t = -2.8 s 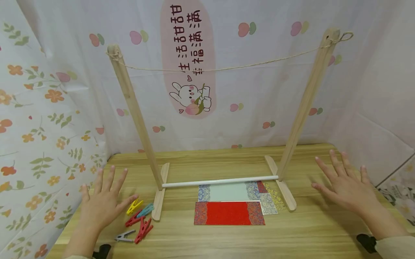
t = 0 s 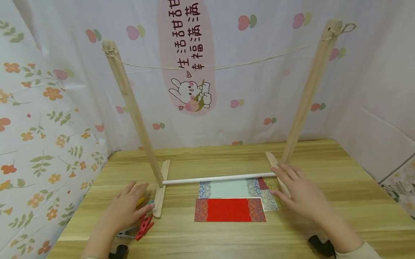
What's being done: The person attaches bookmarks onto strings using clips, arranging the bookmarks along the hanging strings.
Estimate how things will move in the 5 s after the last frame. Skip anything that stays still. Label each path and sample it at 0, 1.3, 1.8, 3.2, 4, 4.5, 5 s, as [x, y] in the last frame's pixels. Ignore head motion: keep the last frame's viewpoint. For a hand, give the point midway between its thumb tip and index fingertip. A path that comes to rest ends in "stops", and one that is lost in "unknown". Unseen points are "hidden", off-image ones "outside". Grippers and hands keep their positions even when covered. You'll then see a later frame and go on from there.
light blue clip: [150, 205] [150, 205] [150, 205] [148, 203] [144, 197] [144, 188] [146, 174]
left hand: [153, 195] [156, 206] [156, 205] [154, 204] [151, 197] [150, 189] [150, 176]
right hand: [274, 180] [234, 200] [233, 207] [233, 213] [234, 209] [235, 201] [231, 197]

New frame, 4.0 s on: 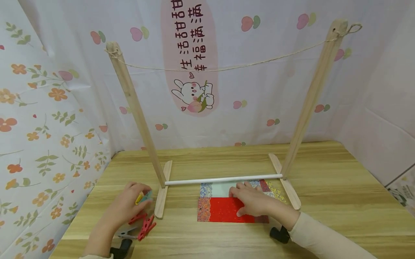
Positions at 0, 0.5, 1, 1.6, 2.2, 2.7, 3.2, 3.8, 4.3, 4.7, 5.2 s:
red bookmark with patterned ends: [231, 210] [233, 211] [226, 206] [211, 191] [191, 164] [176, 146] [163, 130] [157, 118] [154, 114] [152, 110] [150, 108]
light blue clip: [147, 197] [146, 188] [148, 174] [144, 152] [125, 116] [110, 88] [107, 64] [117, 55] [118, 54] [119, 55] [123, 59]
left hand: [153, 197] [152, 189] [153, 176] [147, 154] [129, 115] [109, 82] [107, 55] [115, 46] [114, 42] [116, 41] [120, 45]
right hand: [236, 210] [237, 202] [233, 198] [223, 187] [206, 166] [192, 149] [180, 136] [173, 124] [169, 122] [169, 118] [167, 118]

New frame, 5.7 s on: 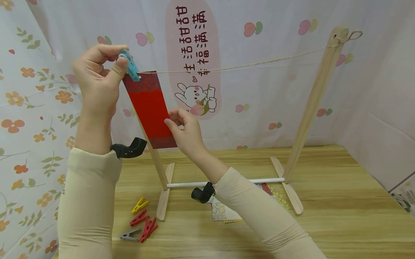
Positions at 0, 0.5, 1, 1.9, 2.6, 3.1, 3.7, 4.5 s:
left hand: [129, 53] [132, 55] [132, 55] [131, 55] [108, 87] [110, 126] [119, 159] [134, 185]
right hand: [167, 119] [165, 120] [167, 119] [171, 124] [194, 130] [214, 142] [234, 163] [246, 193]

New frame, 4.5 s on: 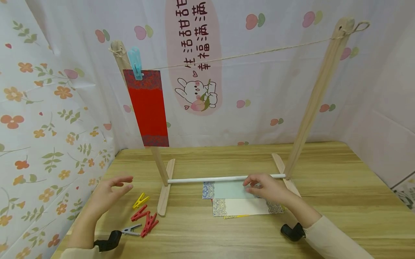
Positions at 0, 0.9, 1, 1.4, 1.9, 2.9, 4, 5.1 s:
pale green bookmark with blue patterned ends: [233, 189] [233, 194] [233, 194] [234, 194] [234, 195] [237, 197] [229, 192] [212, 168]
yellow clip: [141, 201] [141, 201] [141, 201] [144, 198] [144, 197] [145, 194] [142, 177] [149, 156]
left hand: [134, 181] [147, 196] [148, 196] [149, 198] [149, 199] [148, 197] [146, 178] [150, 157]
right hand: [247, 189] [246, 197] [246, 196] [246, 198] [247, 198] [246, 190] [241, 187] [228, 172]

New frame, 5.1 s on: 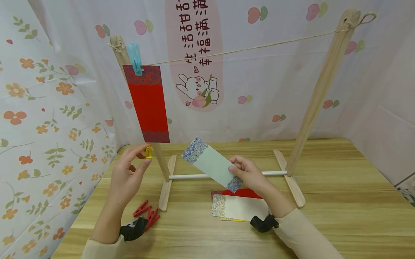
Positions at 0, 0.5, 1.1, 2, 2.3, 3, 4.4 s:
pale green bookmark with blue patterned ends: [213, 165] [207, 154] [198, 142] [191, 115] [188, 111] [179, 104] [177, 102]
yellow clip: [149, 153] [156, 140] [153, 114] [151, 79] [152, 72] [148, 57] [155, 57]
left hand: [151, 153] [160, 140] [156, 111] [150, 72] [152, 63] [145, 46] [152, 43]
right hand: [230, 168] [223, 160] [216, 152] [209, 128] [206, 126] [197, 119] [195, 118]

